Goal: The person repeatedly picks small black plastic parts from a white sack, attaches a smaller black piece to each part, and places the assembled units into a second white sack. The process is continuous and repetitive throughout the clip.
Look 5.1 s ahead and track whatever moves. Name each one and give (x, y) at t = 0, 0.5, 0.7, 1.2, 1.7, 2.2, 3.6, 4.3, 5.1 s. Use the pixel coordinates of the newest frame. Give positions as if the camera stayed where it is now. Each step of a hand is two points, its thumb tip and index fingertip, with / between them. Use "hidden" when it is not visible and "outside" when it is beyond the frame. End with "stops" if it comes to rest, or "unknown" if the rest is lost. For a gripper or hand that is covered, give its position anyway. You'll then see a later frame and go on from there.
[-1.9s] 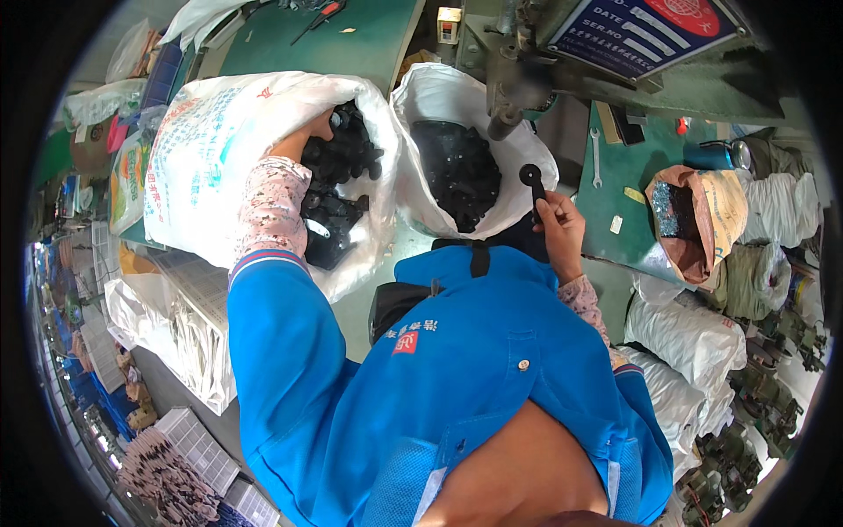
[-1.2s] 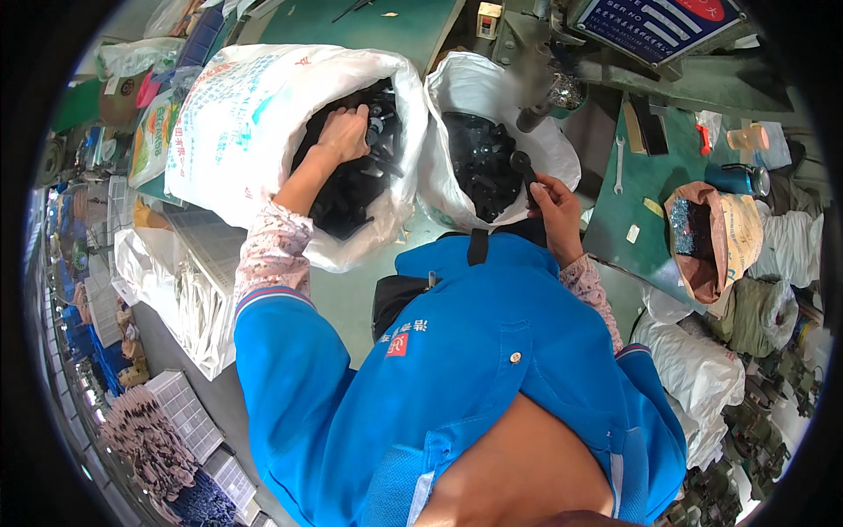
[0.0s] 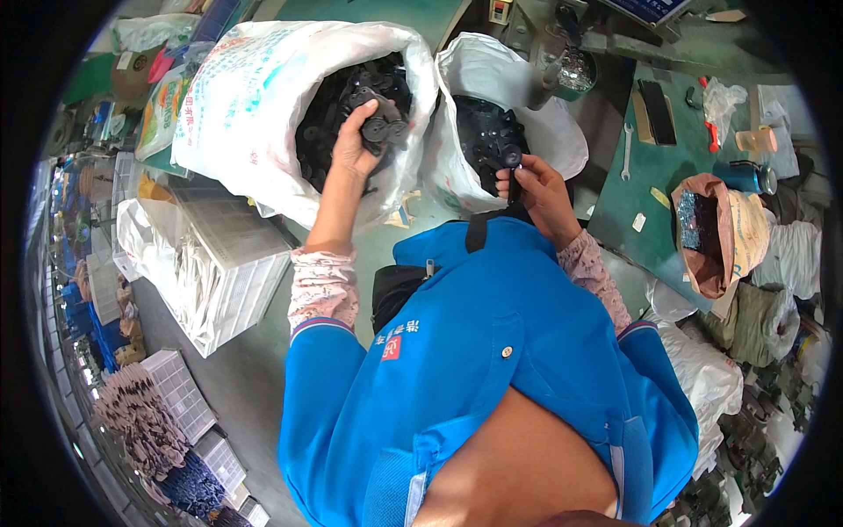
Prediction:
black plastic hinged part: (511, 158) (516, 143) (552, 111) (558, 49) hidden hidden hidden hidden hidden
handful of black plastic parts: (378, 121) (471, 119) (477, 119) (489, 115) (496, 115) (500, 119) (492, 120) (493, 119) (510, 137)
black plastic hinged part: hidden hidden hidden hidden hidden hidden (558, 101) (555, 55) hidden
left hand: (373, 102)/(384, 101) (475, 101)/(481, 96) (474, 99)/(490, 97) (487, 110)/(501, 101) (495, 108)/(513, 105) (496, 106)/(520, 100) (492, 115)/(507, 106) (491, 114)/(506, 109) (521, 154)/(532, 131)
right hand: (521, 169)/(512, 163) (523, 134)/(519, 135) (559, 119)/(559, 106) (570, 64)/(561, 67) (542, 149)/(525, 128) (563, 142)/(551, 135) (567, 100)/(556, 84) (570, 64)/(560, 61) (561, 117)/(557, 113)

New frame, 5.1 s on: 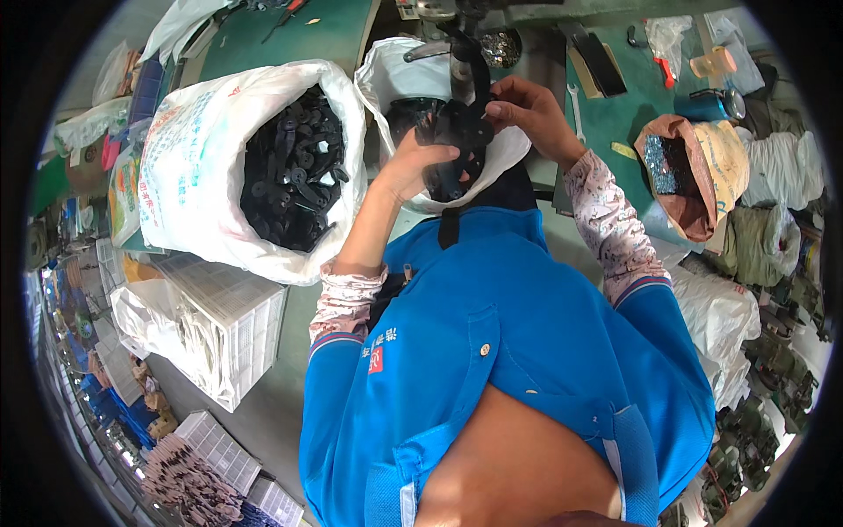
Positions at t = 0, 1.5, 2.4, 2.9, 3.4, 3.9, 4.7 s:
handful of black plastic parts: (445, 138) (432, 127) (437, 134) (416, 128) (426, 127) (440, 134) (434, 141)
black plastic hinged part: (481, 105) (464, 44) hidden hidden hidden hidden hidden
black plastic hinged part: hidden hidden (470, 111) (475, 42) hidden hidden hidden
black plastic hinged part: hidden hidden hidden hidden hidden (516, 116) (476, 40)
left hand: (459, 154)/(467, 125) (443, 132)/(451, 118) (458, 142)/(463, 128) (425, 126)/(429, 114) (441, 121)/(442, 108) (433, 110)/(445, 113) (443, 130)/(448, 117)
right hand: (491, 104)/(487, 100) (477, 50)/(468, 45) (480, 116)/(476, 98) (488, 48)/(482, 45) (459, 136)/(466, 129) (504, 128)/(509, 114) (489, 49)/(478, 41)

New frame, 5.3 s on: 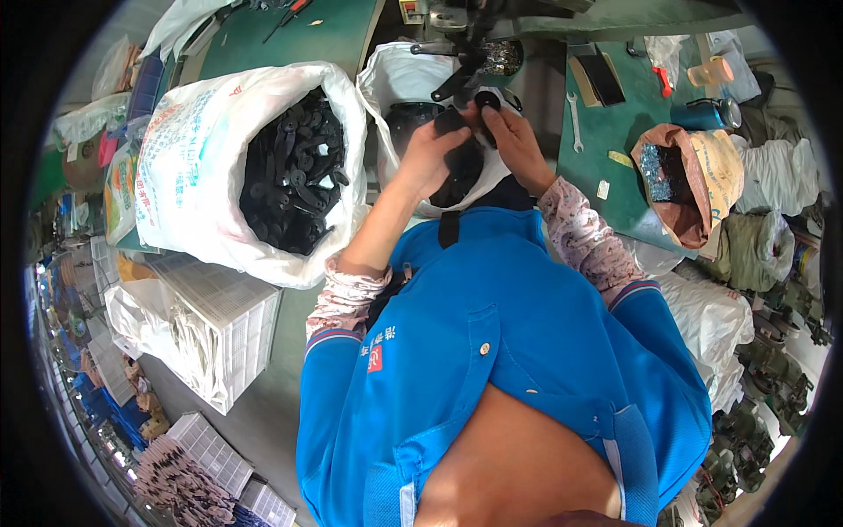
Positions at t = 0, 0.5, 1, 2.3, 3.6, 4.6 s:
handful of black plastic parts: (450, 128) (423, 138) (420, 147) hidden hidden hidden
black plastic hinged part: (487, 103) (474, 133) (476, 50) hidden hidden hidden
black plastic hinged part: hidden hidden hidden (478, 148) (522, 134) (456, 129)
handful of black plastic parts: hidden hidden hidden hidden (266, 168) (390, 122)
left hand: (463, 133)/(468, 116) (445, 131)/(434, 123) (427, 131)/(428, 122) (337, 174)/(344, 128) (277, 153)/(256, 158) (400, 119)/(392, 116)
right hand: (483, 113)/(472, 107) (482, 137)/(474, 127) (490, 59)/(478, 49) (490, 172)/(488, 169) (504, 157)/(507, 136) (460, 166)/(428, 143)

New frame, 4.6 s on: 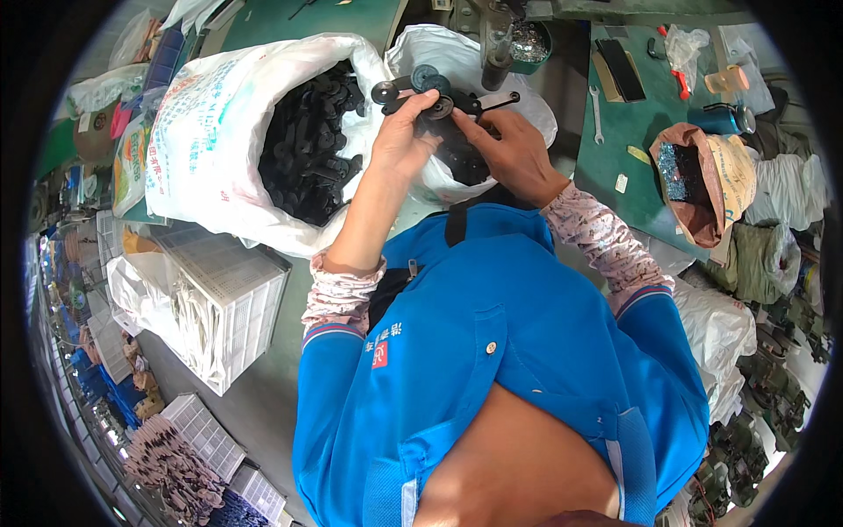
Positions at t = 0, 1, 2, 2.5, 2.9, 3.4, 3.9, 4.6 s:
black plastic hinged part: (485, 108) (502, 31) hidden hidden hidden hidden hidden hidden
handful of black plastic parts: (419, 96) (447, 120) (469, 126) (448, 111) (451, 108) (455, 117) (459, 125) (460, 116)
black plastic hinged part: hidden hidden (504, 118) (522, 86) (504, 35) hidden hidden hidden
black plastic hinged part: hidden hidden hidden hidden hidden (495, 98) (506, 112) (501, 30)
left hand: (429, 94)/(421, 91) (466, 134)/(466, 118) (489, 142)/(487, 113) (458, 125)/(456, 97) (453, 113)/(452, 93) (465, 112)/(475, 98) (478, 128)/(491, 107) (454, 104)/(466, 99)
right hand: (486, 146)/(457, 118) (515, 38)/(506, 39) (510, 125)/(500, 108) (531, 90)/(525, 74) (518, 40)/(513, 44) (517, 97)/(503, 95) (519, 114)/(507, 99) (515, 35)/(504, 34)

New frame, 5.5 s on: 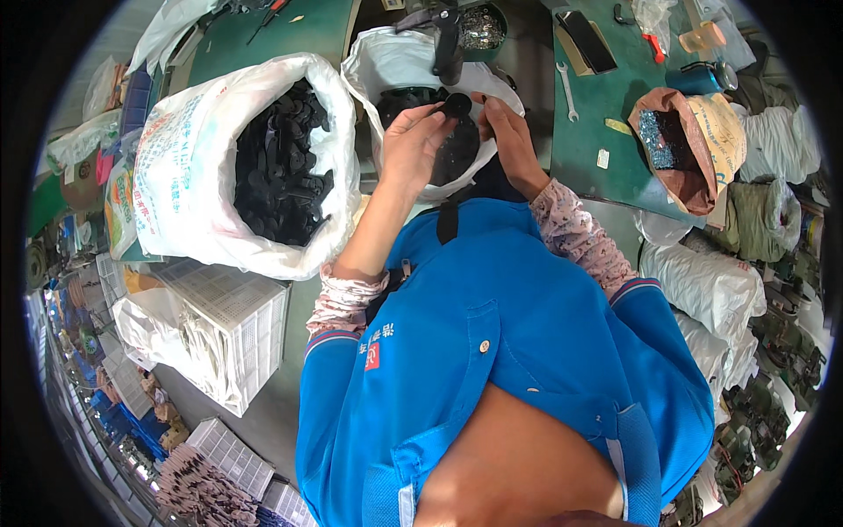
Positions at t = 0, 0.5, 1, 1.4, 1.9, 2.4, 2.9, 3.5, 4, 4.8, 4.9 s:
black plastic hinged part: (456, 105) (453, 95) (461, 34) (463, 43) (466, 35) hidden hidden hidden hidden hidden hidden
left hand: (436, 115)/(435, 106) (428, 113)/(428, 102) (386, 106)/(387, 98) (315, 116)/(292, 94) (319, 117)/(319, 82) (334, 132)/(313, 97) (327, 149)/(322, 107) (315, 136)/(322, 119) (302, 139)/(302, 132) (253, 161)/(247, 161) (263, 163)/(258, 162)
right hand: (490, 101)/(471, 99) (467, 92)/(457, 76) (475, 37)/(468, 27) (496, 65)/(484, 65) (492, 67)/(483, 67) (475, 144)/(475, 129) (475, 152)/(472, 140) (474, 158)/(471, 146) (470, 156)/(466, 143) (458, 158)/(454, 146) (457, 159)/(452, 146)

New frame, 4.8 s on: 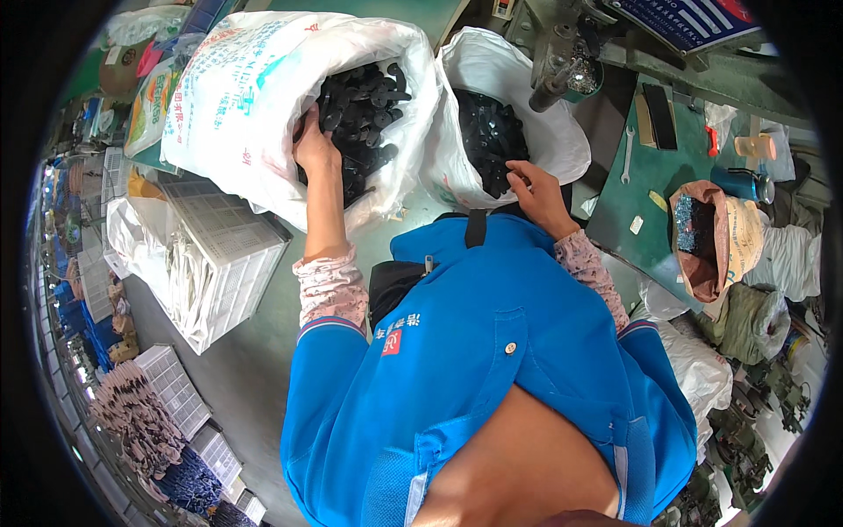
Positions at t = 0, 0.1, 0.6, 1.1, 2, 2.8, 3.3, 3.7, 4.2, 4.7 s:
handful of black plastic parts: (316, 116) (328, 118) (385, 113) (384, 126) (416, 109) (463, 102) (473, 115) (466, 119) (469, 148) (466, 132)
black plastic hinged part: hidden hidden hidden (420, 97) (472, 121) (561, 60) hidden hidden hidden hidden
black plastic hinged part: hidden hidden hidden hidden hidden hidden (524, 117) (546, 138) (519, 131) (540, 124)
left hand: (311, 108)/(303, 105) (320, 113)/(313, 110) (375, 119)/(367, 109) (361, 119)/(359, 116) (392, 106)/(394, 106) (458, 107)/(468, 114) (472, 118)/(482, 124) (468, 115)/(475, 122) (498, 151)/(493, 148) (485, 111)/(488, 119)
right hand: (511, 178)/(510, 165) (510, 178)/(508, 165) (426, 115)/(425, 116) (419, 94)/(413, 100) (481, 123)/(471, 112) (571, 71)/(561, 72) (542, 111)/(533, 105) (552, 141)/(543, 137) (512, 135)/(510, 120) (555, 131)/(543, 110)

